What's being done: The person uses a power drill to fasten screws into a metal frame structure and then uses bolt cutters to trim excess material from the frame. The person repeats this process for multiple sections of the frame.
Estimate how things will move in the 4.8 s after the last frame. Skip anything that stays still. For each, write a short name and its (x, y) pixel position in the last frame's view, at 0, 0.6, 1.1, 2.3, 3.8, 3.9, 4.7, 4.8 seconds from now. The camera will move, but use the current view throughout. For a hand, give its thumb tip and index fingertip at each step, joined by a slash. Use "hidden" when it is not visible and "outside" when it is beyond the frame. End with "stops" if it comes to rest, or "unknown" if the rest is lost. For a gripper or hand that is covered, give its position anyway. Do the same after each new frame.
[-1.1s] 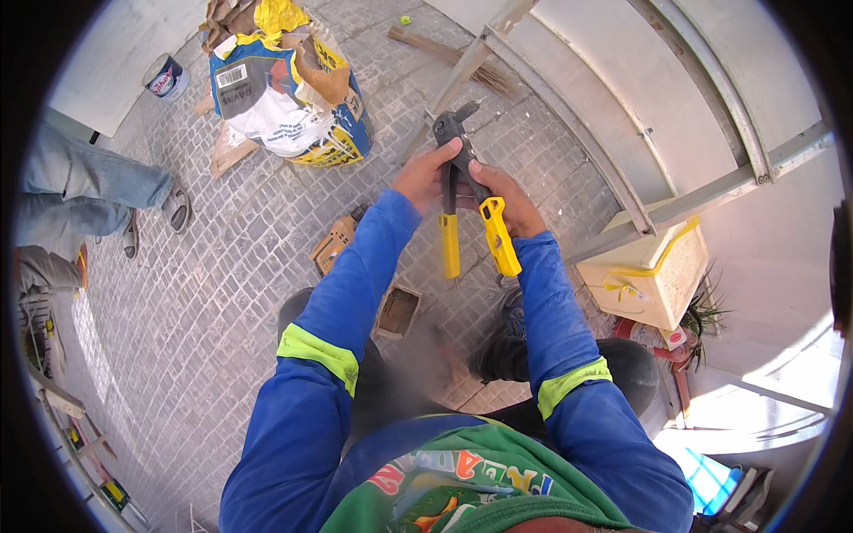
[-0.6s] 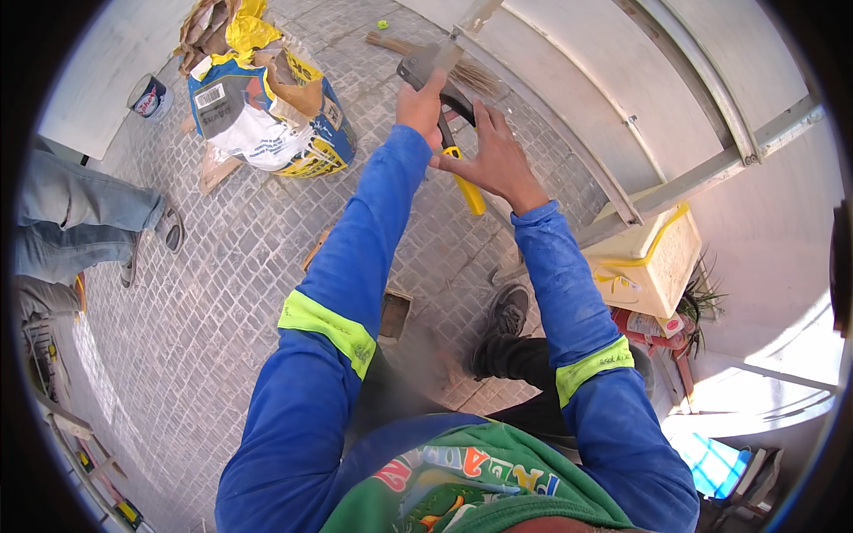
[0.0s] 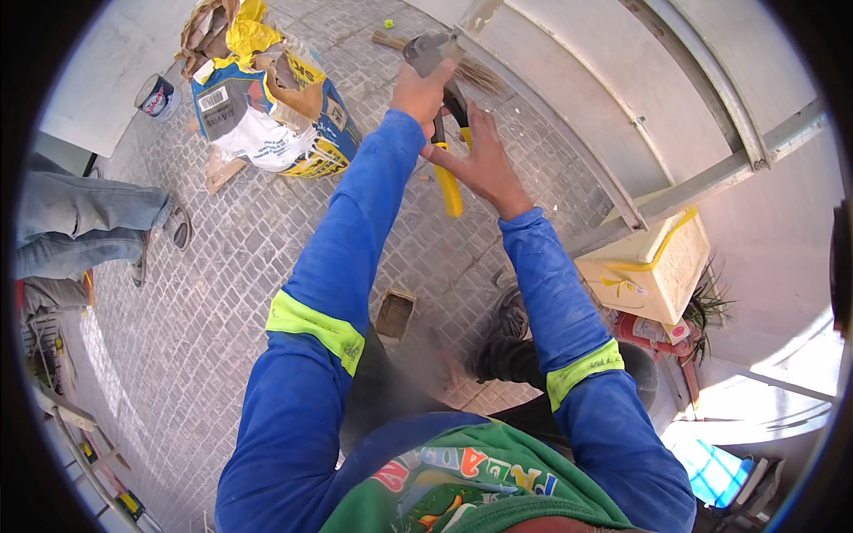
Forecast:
black hand riveter with yellow handles: (445, 109) (437, 105) (443, 103) (453, 98) (453, 103) (454, 103) (435, 94) (439, 92)
left hand: (450, 64)/(435, 64) (445, 57)/(421, 60) (460, 53)/(431, 54) (475, 67)/(469, 94) (472, 78)/(471, 95) (472, 78)/(470, 97) (437, 113)/(428, 107) (443, 107)/(434, 104)
right hand: (421, 152)/(471, 104) (429, 129)/(457, 94) (459, 123)/(461, 117) (430, 175)/(482, 141) (448, 178)/(483, 139) (452, 178)/(483, 142) (480, 139)/(478, 142) (479, 139)/(475, 140)

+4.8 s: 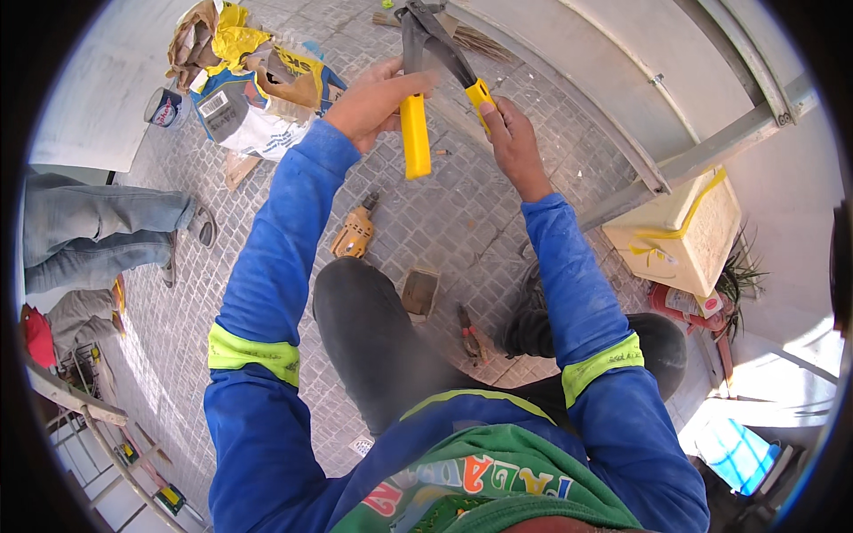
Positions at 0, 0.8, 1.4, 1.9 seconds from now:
black hand riveter with yellow handles: (435, 64) (475, 94) (422, 140) (653, 98)
left hand: (436, 78)/(431, 77) (466, 40)/(472, 61) (444, 167)/(450, 150) (551, 39)/(502, 49)
right hand: (484, 107)/(482, 109) (466, 131)/(501, 104) (472, 173)/(488, 152) (658, 212)/(677, 204)

